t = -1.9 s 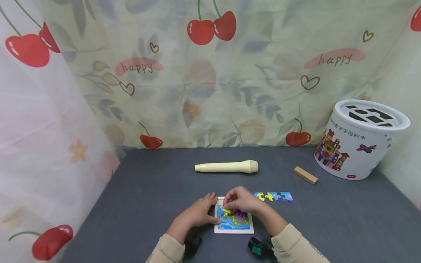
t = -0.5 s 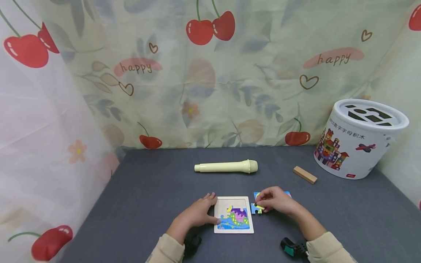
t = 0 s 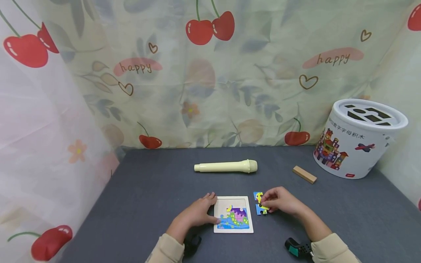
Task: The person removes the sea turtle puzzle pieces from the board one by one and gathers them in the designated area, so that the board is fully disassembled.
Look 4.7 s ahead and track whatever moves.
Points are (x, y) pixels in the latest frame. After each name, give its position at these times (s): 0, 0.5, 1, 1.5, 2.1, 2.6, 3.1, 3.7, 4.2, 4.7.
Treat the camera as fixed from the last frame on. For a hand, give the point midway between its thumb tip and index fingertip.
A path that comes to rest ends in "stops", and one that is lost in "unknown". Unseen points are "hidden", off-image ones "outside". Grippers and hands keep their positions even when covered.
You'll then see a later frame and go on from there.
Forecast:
right hand: (259, 200) (261, 200) (261, 207) (262, 207) (262, 206) (256, 204) (238, 203) (229, 205) stops

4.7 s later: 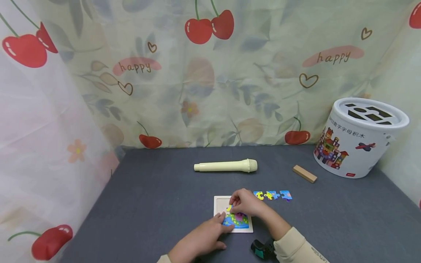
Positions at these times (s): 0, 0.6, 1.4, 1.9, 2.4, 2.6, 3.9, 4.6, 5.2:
yellow, green and purple puzzle piece: (232, 212) (231, 212) (231, 212) (232, 211) (235, 208) (242, 208) (277, 208) stops
right hand: (230, 206) (229, 205) (230, 204) (231, 202) (233, 198) (240, 197) (272, 196) (273, 201) (273, 207)

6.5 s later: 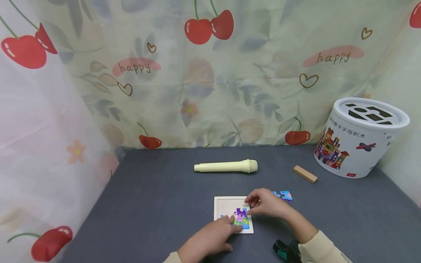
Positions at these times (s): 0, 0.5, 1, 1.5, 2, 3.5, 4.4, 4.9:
purple and blue edge puzzle piece: (241, 213) (241, 213) (241, 212) (243, 214) (263, 210) (291, 209) stops
right hand: (244, 205) (239, 209) (239, 206) (240, 204) (260, 201) (290, 205) (290, 204) (269, 200)

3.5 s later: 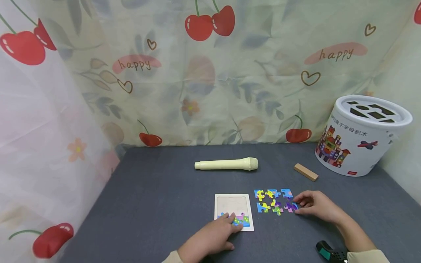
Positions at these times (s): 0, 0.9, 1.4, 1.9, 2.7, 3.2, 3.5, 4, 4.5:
blue corner puzzle piece: hidden hidden (223, 222) (223, 222) (222, 221) (222, 220) (223, 219) (245, 220) (265, 224)
right hand: (290, 203) (290, 202) (270, 198) (237, 203) (223, 214) (222, 212) (224, 211) (243, 211) (261, 213)

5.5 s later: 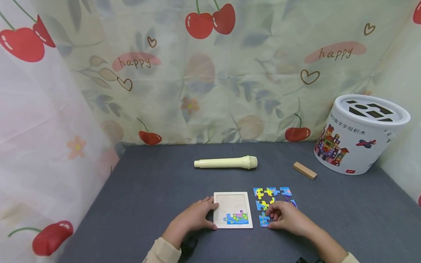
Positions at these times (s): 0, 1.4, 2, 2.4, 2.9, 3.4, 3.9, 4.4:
right hand: (264, 218) (229, 213) stops

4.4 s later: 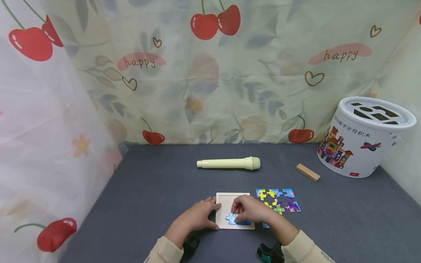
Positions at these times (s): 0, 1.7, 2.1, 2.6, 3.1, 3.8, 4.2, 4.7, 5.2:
blue and green edge puzzle piece: (234, 219) (266, 221) (279, 221) (283, 222) stops
right hand: (233, 214) (264, 212) (277, 212) (280, 213) (281, 217) (283, 220) (284, 220) (282, 216) (259, 209)

